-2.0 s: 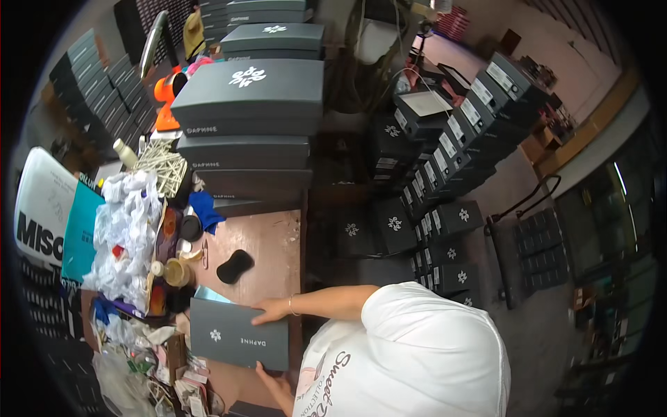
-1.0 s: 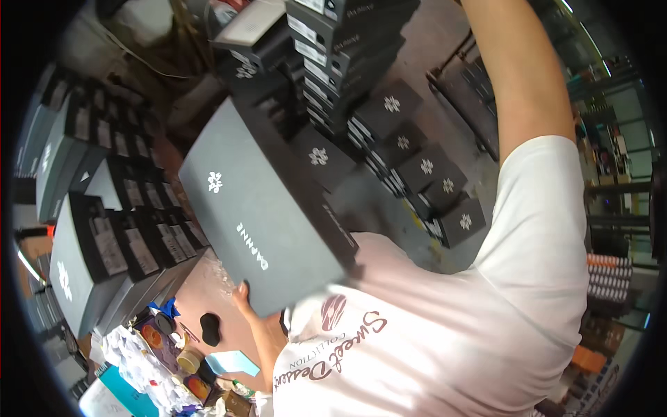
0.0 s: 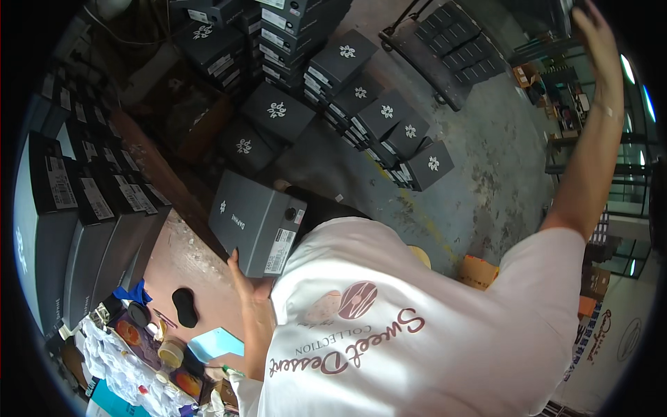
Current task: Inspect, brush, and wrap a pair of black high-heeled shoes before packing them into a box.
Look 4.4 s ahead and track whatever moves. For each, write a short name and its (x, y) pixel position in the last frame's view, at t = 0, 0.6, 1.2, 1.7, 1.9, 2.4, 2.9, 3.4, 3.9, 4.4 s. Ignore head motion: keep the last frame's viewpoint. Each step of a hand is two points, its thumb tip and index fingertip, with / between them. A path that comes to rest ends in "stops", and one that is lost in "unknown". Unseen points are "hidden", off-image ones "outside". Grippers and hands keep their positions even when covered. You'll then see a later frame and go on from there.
dark grey shoebox with small logo and DAPHNE lettering: (255, 222) (285, 224) (282, 201) (280, 180) (320, 161) (373, 117) stops
dark grey shoebox with large white logo: hidden (399, 183) (283, 210) (348, 174) (380, 156) (407, 112) (402, 107) stops
left hand: (232, 251)/(255, 238) (282, 241)/(277, 240) (257, 256)/(241, 230) (300, 211)/(278, 189) (335, 177)/(315, 162) (375, 123)/(365, 120) (304, 186)/(298, 187) (285, 257)/(283, 253) (293, 276)/(290, 271) (290, 268)/(288, 268)

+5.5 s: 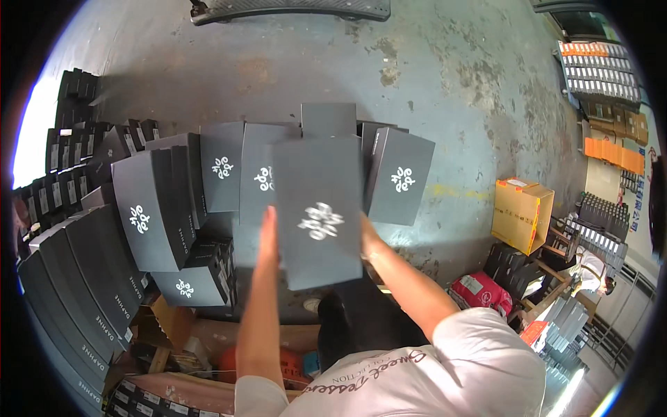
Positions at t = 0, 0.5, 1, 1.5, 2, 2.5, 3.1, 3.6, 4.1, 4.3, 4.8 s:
dark grey shoebox with large white logo: (319, 214) (431, 180) (178, 349) hidden hidden hidden hidden hidden hidden hidden hidden
left hand: (265, 210)/(270, 213) (340, 271)/(333, 264) (308, 399)/(303, 392) outside outside outside outside (313, 415)/outside outside outside outside
right hand: (347, 201)/(328, 203) (454, 179)/(448, 177) (239, 358)/(231, 355) outside outside outside outside outside outside outside outside

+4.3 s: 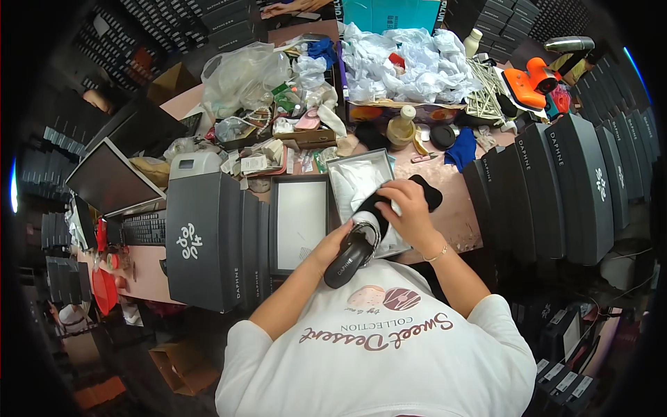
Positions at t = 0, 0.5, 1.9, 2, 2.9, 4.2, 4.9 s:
black high-heeled shoe: (363, 236) (355, 223) (289, 200) stops
translucent white shoe bag: (354, 183) (354, 183) (339, 179) (348, 189) (335, 212) (307, 222) (334, 253)
crumpled white paper stuffing: (366, 221) (350, 211) hidden hidden hidden hidden hidden
left hand: (349, 219)/(364, 221) (362, 251)/(349, 213) (321, 210)/(317, 203) (325, 206)/(320, 194) (286, 197)/(313, 185) (336, 223)/(334, 209) (298, 272)/(296, 243)
right hand: (376, 212)/(376, 199) (361, 222)/(357, 189) (363, 234)/(371, 227) (384, 237)/(392, 229) (356, 252)/(337, 244) (372, 241)/(369, 233) (360, 270)/(344, 255)

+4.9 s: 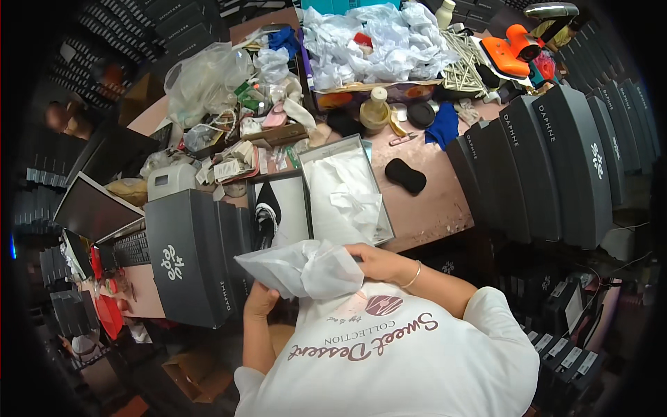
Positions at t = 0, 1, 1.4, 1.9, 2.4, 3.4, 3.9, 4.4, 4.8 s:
translucent white shoe bag: (304, 269) (275, 224) (276, 243) (259, 242) stops
white tissue paper: (349, 195) (349, 195) (349, 195) (339, 181) (418, 165) (337, 211) (341, 196) stops
ribbed translucent wrapping sheet: (328, 208) (328, 208) (328, 208) (310, 215) (351, 202) (387, 189) (363, 201) (381, 195) (376, 189)
left hand: (281, 281)/(277, 250) (303, 249)/(284, 210) (308, 243)/(288, 219) (268, 235)/(267, 229) (271, 237)/(267, 231) (331, 249)/(315, 226) (282, 237)/(299, 233) (357, 265)/(358, 269) (391, 257)/(390, 251)
right hand: (341, 274)/(324, 259) (394, 215)/(402, 184) (318, 247)/(310, 230) (361, 213)/(357, 202) (425, 191)/(426, 187) (371, 207)/(368, 189) (403, 157)/(400, 153) (336, 203)/(331, 193) (334, 200)/(329, 180)

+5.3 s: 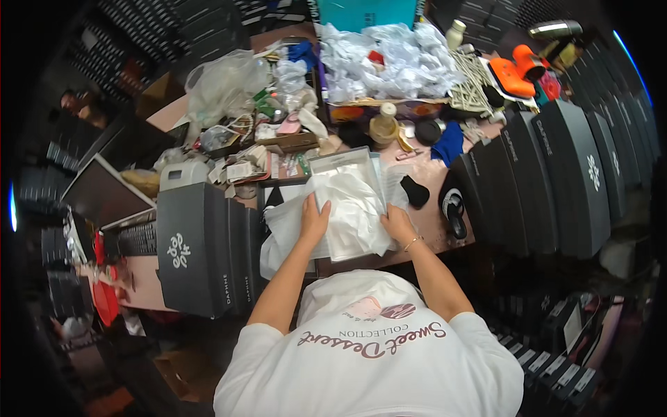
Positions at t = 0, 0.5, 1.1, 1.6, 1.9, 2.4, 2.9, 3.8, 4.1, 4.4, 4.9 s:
black high-heeled shoe: (274, 198) (274, 198) (274, 224) (275, 216) (293, 209) (324, 242) (333, 233) (306, 224) stops
translucent white shoe bag: (281, 236) (281, 236) (298, 247) (297, 237) (282, 223) stops
white tissue paper: (350, 212) (349, 193) stops
ribbed translucent wrapping sheet: (375, 198) (396, 190) stops
crumpled white paper stuffing: hidden hidden hidden hidden hidden (321, 231) (353, 232) (362, 220) (376, 215) (431, 143) (431, 95)
left hand: (327, 201)/(313, 193) (322, 197)/(335, 197) (322, 264)/(324, 260) (302, 251)/(301, 248) (268, 211)/(266, 202) (330, 254)/(334, 238) (338, 250)/(333, 227) (355, 219)/(367, 214) (379, 230)/(381, 218) (365, 219)/(362, 206) (346, 224)/(341, 220)
right hand: (382, 218)/(388, 206) (389, 217)/(391, 196) (275, 224)/(264, 197) (286, 200)/(273, 195) (315, 190)/(290, 188) (353, 244)/(348, 221) (364, 239)/(364, 226) (370, 245)/(381, 217) (379, 230)/(386, 209) (435, 153)/(438, 139) (424, 101)/(425, 102)

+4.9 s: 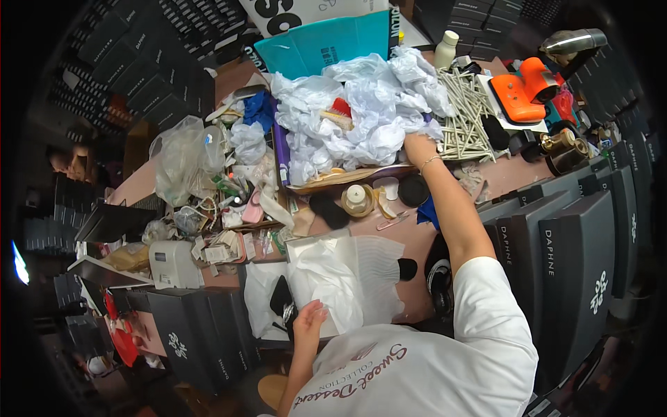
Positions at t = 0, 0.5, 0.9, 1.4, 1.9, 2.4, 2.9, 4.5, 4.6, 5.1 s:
black high-heeled shoe: (285, 305) (285, 305) (285, 305) (285, 305) (285, 305) (285, 305) (285, 305) (287, 332) (313, 325) (320, 324)
black high-heeled shoe: (440, 276) (438, 275) (415, 277) (333, 317) (331, 308) (328, 295) (329, 295) (323, 280) stops
crumpled white paper stuffing: hidden hidden (418, 273) (325, 322) (343, 314) (392, 251) (424, 128) hidden hidden hidden
left hand: (321, 311)/(318, 301) (337, 311)/(330, 293) (345, 305)/(351, 291) (332, 348)/(329, 313) (330, 334)/(317, 303) (328, 313)/(324, 293) (331, 313)/(324, 292) (293, 343)/(311, 357) (306, 330)/(328, 336) (310, 310)/(343, 296)
right hand: (411, 144)/(412, 144) (442, 267)/(452, 249) (408, 320)/(422, 296) (338, 326)/(332, 319) (357, 318)/(352, 304) (393, 258)/(386, 249) (411, 143)/(411, 144) (325, 321)/(331, 280) (307, 323)/(302, 284) (410, 270)/(410, 254)

